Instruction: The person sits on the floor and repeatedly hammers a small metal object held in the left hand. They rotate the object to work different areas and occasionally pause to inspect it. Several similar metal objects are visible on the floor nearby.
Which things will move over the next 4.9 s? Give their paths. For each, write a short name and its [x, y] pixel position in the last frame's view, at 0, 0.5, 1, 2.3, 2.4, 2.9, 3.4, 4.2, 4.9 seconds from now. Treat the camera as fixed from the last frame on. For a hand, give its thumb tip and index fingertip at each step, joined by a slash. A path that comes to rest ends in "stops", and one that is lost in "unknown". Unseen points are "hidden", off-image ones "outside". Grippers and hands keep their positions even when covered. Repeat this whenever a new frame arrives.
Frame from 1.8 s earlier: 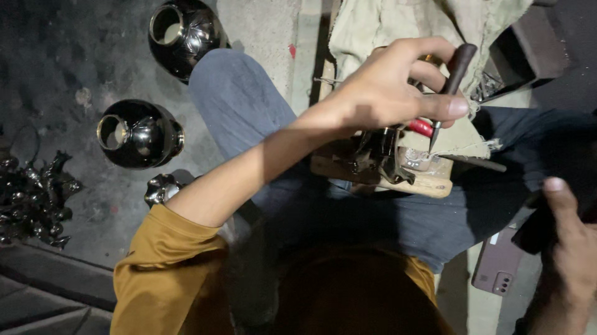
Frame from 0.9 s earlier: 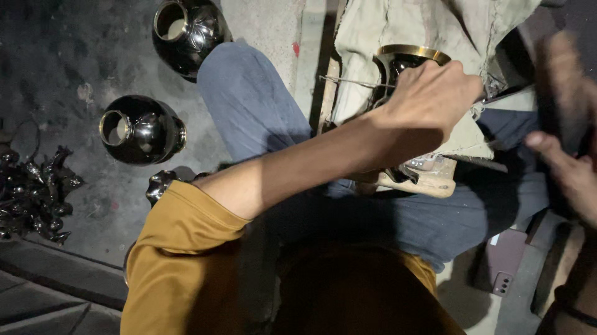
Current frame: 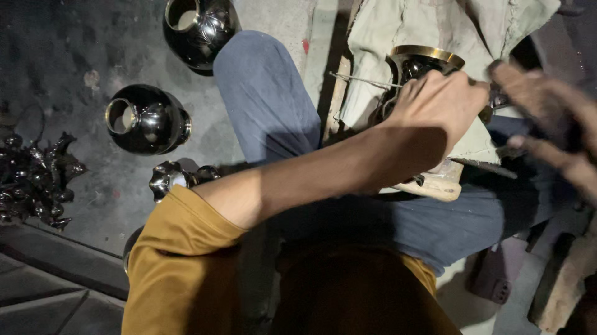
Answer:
dark metal engraving chisel: hidden hidden hidden [477, 123] [477, 122] [481, 121] [460, 105] [417, 118] [365, 96]
wooden mallet stick: [534, 104] [579, 98] [510, 146] [571, 155] [573, 146] [553, 192] [575, 125] [502, 83] hidden
left hand: [443, 104]/[451, 105] [434, 126]/[458, 117] [442, 123]/[469, 115] [445, 118]/[466, 115] [444, 125]/[476, 110] [436, 123]/[485, 105] [444, 115]/[474, 94] [423, 132]/[416, 101] [385, 106]/[379, 81]
right hand: [512, 132]/[526, 115] [522, 131]/[524, 133] [506, 191]/[526, 139] [514, 181]/[524, 181] [525, 173]/[532, 188] [525, 153]/[537, 147] [523, 133]/[527, 75] [525, 106]/[503, 71] [566, 154]/[579, 147]

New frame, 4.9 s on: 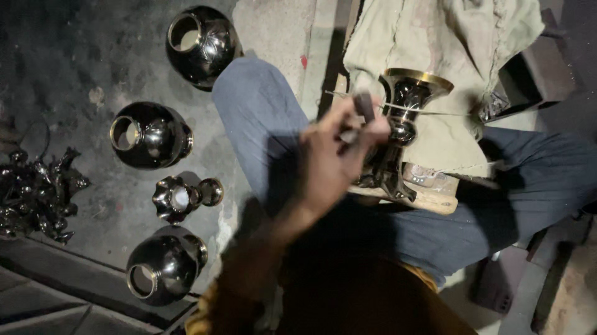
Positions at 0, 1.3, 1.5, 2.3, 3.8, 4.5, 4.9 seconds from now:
dark metal engraving chisel: [361, 114] [475, 133] [476, 138] [463, 155] [452, 136] [412, 125] [390, 133]
wooden mallet stick: hidden [577, 149] [565, 151] [544, 185] [567, 144] [476, 86] [453, 93]
left hand: [381, 123]/[374, 99] [437, 146]/[482, 117] [426, 147]/[472, 128] [431, 172]/[476, 146] [438, 142]/[479, 111] [405, 148]/[413, 108] [400, 158]/[402, 151]
right hand: [562, 163]/[575, 156] [539, 199]/[541, 175] [523, 205]/[561, 176] [501, 216]/[552, 184] [517, 173]/[530, 159] [496, 104]/[475, 56] [491, 79]/[472, 39]

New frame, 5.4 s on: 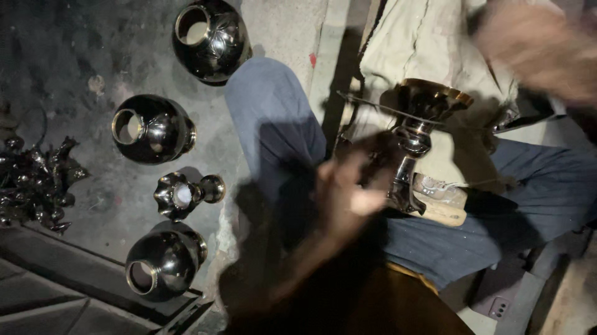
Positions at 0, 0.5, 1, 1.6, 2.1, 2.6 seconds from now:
dark metal engraving chisel: [370, 167] [455, 144] [461, 149] [470, 155] [472, 178] [476, 166]
wooden mallet stick: [541, 51] [584, 173] [552, 155] [567, 224] [564, 200] [586, 234]
left hand: [393, 170]/[386, 137] [444, 163]/[470, 125] [449, 164]/[479, 133] [448, 168]/[487, 136] [448, 184]/[497, 165] [455, 177]/[498, 148]
right hand: [532, 122]/[523, 92] [559, 182]/[565, 170] [543, 184]/[540, 189] [541, 192]/[585, 184] [525, 210]/[587, 193] [546, 220]/[567, 225]

